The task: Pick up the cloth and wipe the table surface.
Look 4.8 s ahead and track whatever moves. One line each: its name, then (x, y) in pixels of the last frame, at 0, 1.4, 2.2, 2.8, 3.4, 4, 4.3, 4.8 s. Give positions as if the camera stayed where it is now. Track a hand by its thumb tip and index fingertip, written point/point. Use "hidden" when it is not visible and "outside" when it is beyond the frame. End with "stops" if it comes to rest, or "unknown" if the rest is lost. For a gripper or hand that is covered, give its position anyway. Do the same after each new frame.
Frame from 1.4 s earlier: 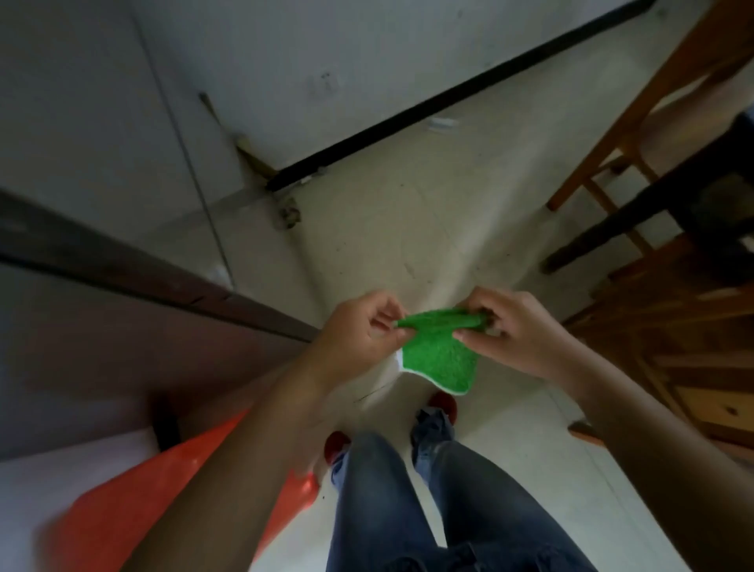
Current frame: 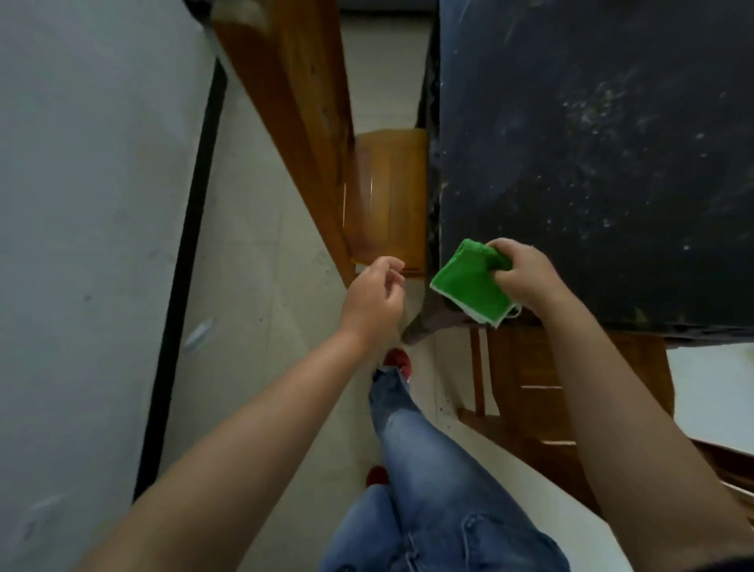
green cloth with white edge: (474, 283) (577, 206) (437, 231) (450, 192) (442, 154) (456, 120) (503, 90) (455, 67)
left hand: (397, 275)/(403, 262) (445, 161)/(454, 147) (451, 154)/(441, 131) (437, 124)/(434, 113) (404, 120)/(409, 115) (429, 123)/(434, 112) (416, 110)/(428, 104) (423, 101)/(440, 91)
right hand: (495, 271)/(475, 247) (563, 219)/(586, 212) (441, 242)/(446, 219) (448, 201)/(456, 181) (437, 160)/(447, 146) (453, 124)/(458, 119) (498, 99)/(510, 92) (455, 73)/(457, 75)

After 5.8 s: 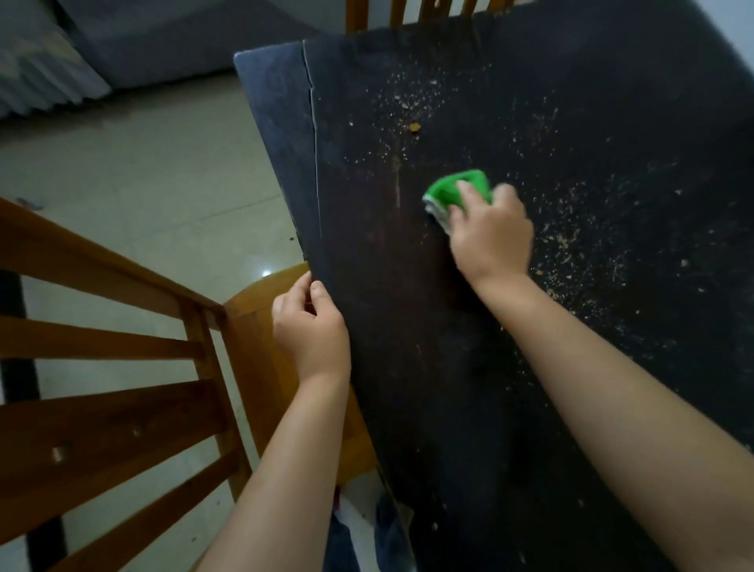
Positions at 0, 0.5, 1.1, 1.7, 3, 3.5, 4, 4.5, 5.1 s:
green cloth with white edge: (455, 196) (382, 211) (490, 257) (533, 301) (470, 457) (444, 263) (305, 209) (356, 169) (430, 173)
left hand: (309, 280)/(301, 265) (297, 248)/(297, 256) (392, 261)/(385, 227) (412, 272)/(413, 227) (407, 282)/(406, 240) (362, 256)/(360, 243) (248, 165)/(247, 157) (259, 146)/(263, 148) (249, 103)/(248, 103)
right hand: (458, 196)/(466, 166) (387, 237)/(386, 218) (493, 272)/(494, 255) (534, 319)/(537, 288) (465, 477)/(471, 434) (444, 283)/(449, 253) (305, 223)/(311, 205) (351, 175)/(360, 159) (416, 164)/(430, 157)

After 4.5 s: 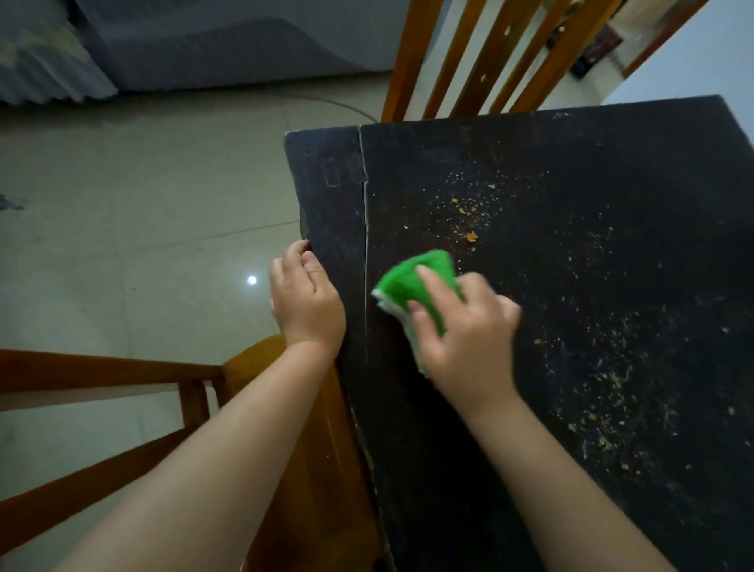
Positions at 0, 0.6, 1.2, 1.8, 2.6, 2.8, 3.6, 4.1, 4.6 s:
green cloth with white edge: (415, 290) (491, 298) (425, 199) (341, 144) (450, 145) (537, 209) (524, 164) (474, 141) (531, 170)
left hand: (305, 246)/(304, 236) (296, 189)/(292, 184) (293, 195)/(285, 189) (297, 199)/(291, 182) (378, 197)/(366, 152) (391, 199)/(376, 148) (387, 184)/(383, 147) (438, 180)/(443, 142) (444, 177)/(444, 146)
right hand: (411, 303)/(417, 274) (481, 292)/(489, 274) (418, 202)/(429, 195) (343, 145)/(345, 111) (452, 138)/(467, 128) (537, 203)/(554, 197) (530, 154)/(541, 146) (478, 138)/(486, 120) (538, 166)/(550, 153)

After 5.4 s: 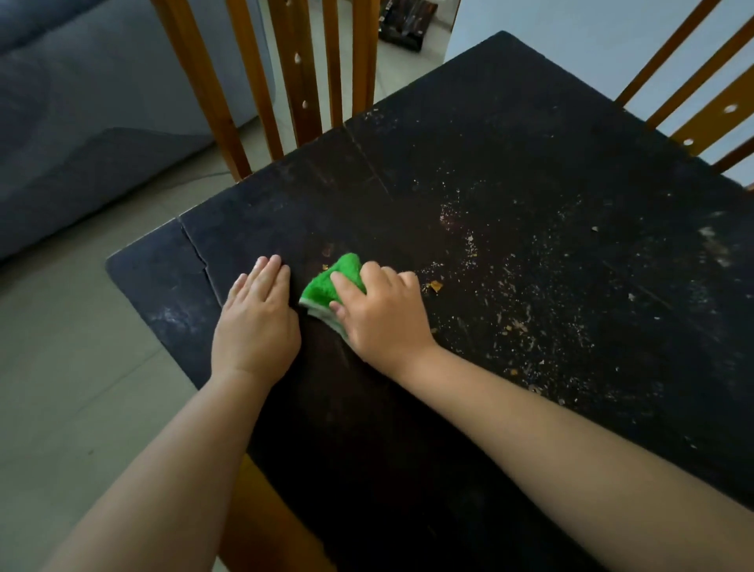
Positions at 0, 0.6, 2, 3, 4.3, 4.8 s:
green cloth with white edge: (332, 290) (347, 336) (375, 215) (421, 262) (407, 175) (446, 108)
left hand: (285, 294)/(279, 258) (297, 309)/(283, 263) (267, 252)/(262, 217) (267, 255)/(256, 220) (230, 259)/(206, 221) (343, 166)/(317, 136)
right hand: (339, 304)/(345, 292) (354, 351)/(354, 324) (380, 221)/(374, 211) (408, 251)/(387, 266) (408, 170)/(402, 152) (442, 97)/(432, 77)

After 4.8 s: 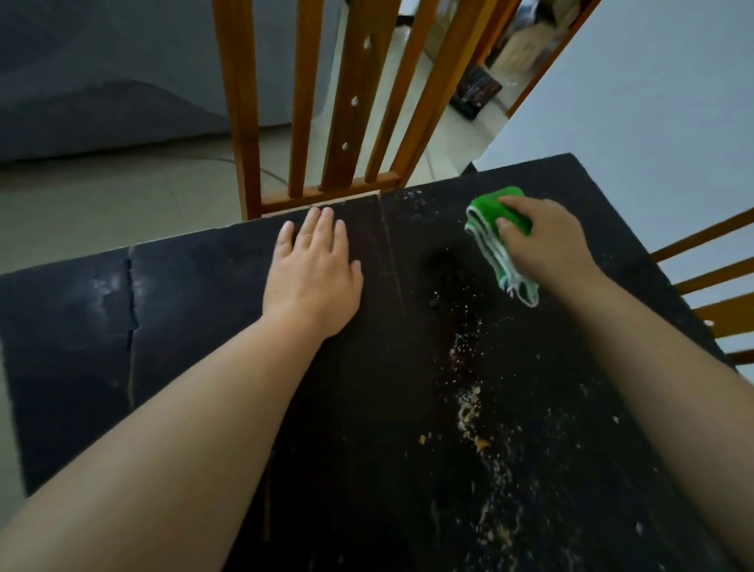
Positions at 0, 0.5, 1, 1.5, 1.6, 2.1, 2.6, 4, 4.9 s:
green cloth with white edge: (497, 226) (435, 174) (434, 239) (385, 274) (412, 325) (391, 249) (520, 190) (473, 183) (587, 217)
left hand: (359, 250)/(342, 202) (361, 249)/(341, 201) (361, 251)/(341, 202) (352, 251)/(337, 208) (352, 250)/(336, 205) (356, 250)/(342, 203) (418, 227)/(419, 199) (399, 222)/(399, 197) (483, 220)/(484, 205)
right hand: (498, 215)/(493, 187) (444, 181)/(428, 158) (447, 230)/(410, 222) (404, 281)/(365, 255) (427, 317)/(380, 309) (405, 255)/(374, 227) (535, 191)/(514, 164) (485, 183)/(465, 153) (603, 219)/(583, 192)

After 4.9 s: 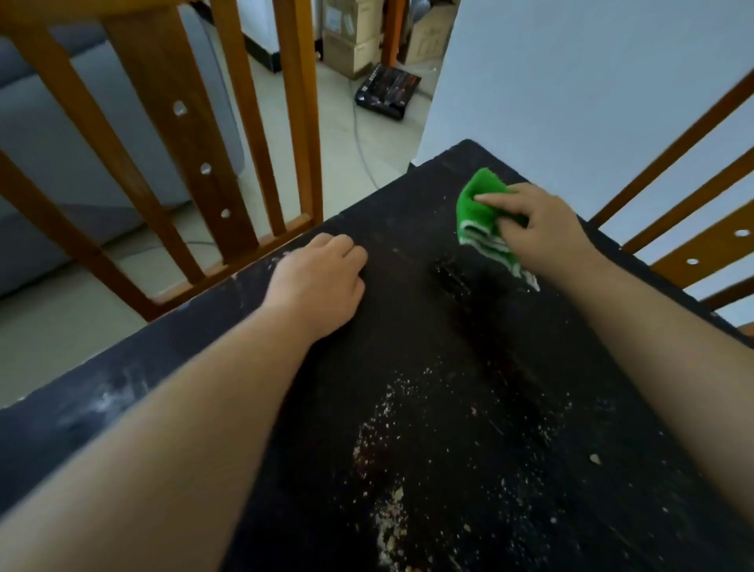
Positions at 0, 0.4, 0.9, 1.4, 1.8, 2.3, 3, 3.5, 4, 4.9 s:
green cloth with white edge: (487, 216) (494, 169) (449, 299) (400, 183) (481, 233) (512, 192) (518, 254) (623, 227) (548, 263) (564, 200)
left hand: (365, 262)/(368, 240) (376, 246)/(371, 208) (377, 247)/(372, 209) (366, 242)/(365, 208) (391, 253)/(385, 216) (394, 253)/(392, 214) (422, 255)/(419, 222) (444, 273)/(451, 238) (441, 271)/(447, 236) (437, 268)/(446, 232)
right hand: (503, 213)/(473, 189) (504, 169)/(498, 156) (466, 306)/(444, 290) (410, 179)/(397, 167) (493, 239)/(476, 226) (524, 198)/(516, 181) (533, 269)/(523, 246) (637, 226)/(628, 215) (563, 261)/(546, 236) (576, 204)/(573, 199)

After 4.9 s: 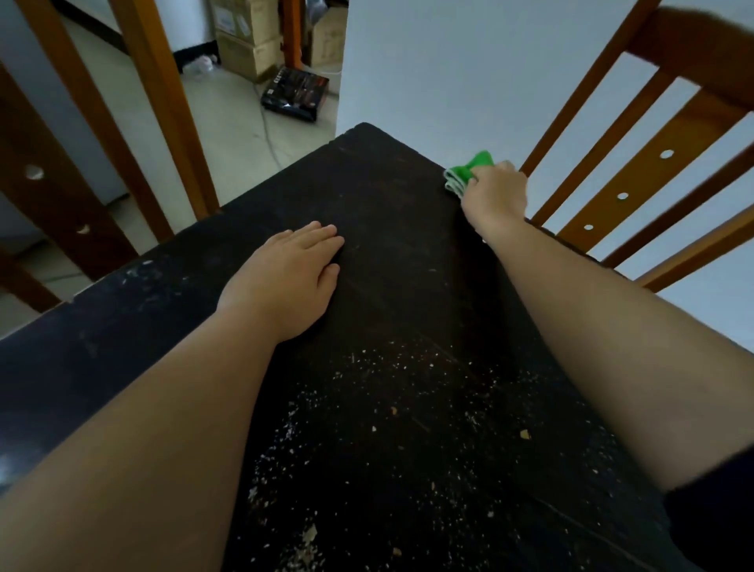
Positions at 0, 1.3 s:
green cloth with white edge: (468, 175) (611, 247)
left hand: (341, 256)/(348, 215) (435, 273)/(429, 234)
right hand: (478, 177)/(476, 172) (610, 230)/(626, 209)

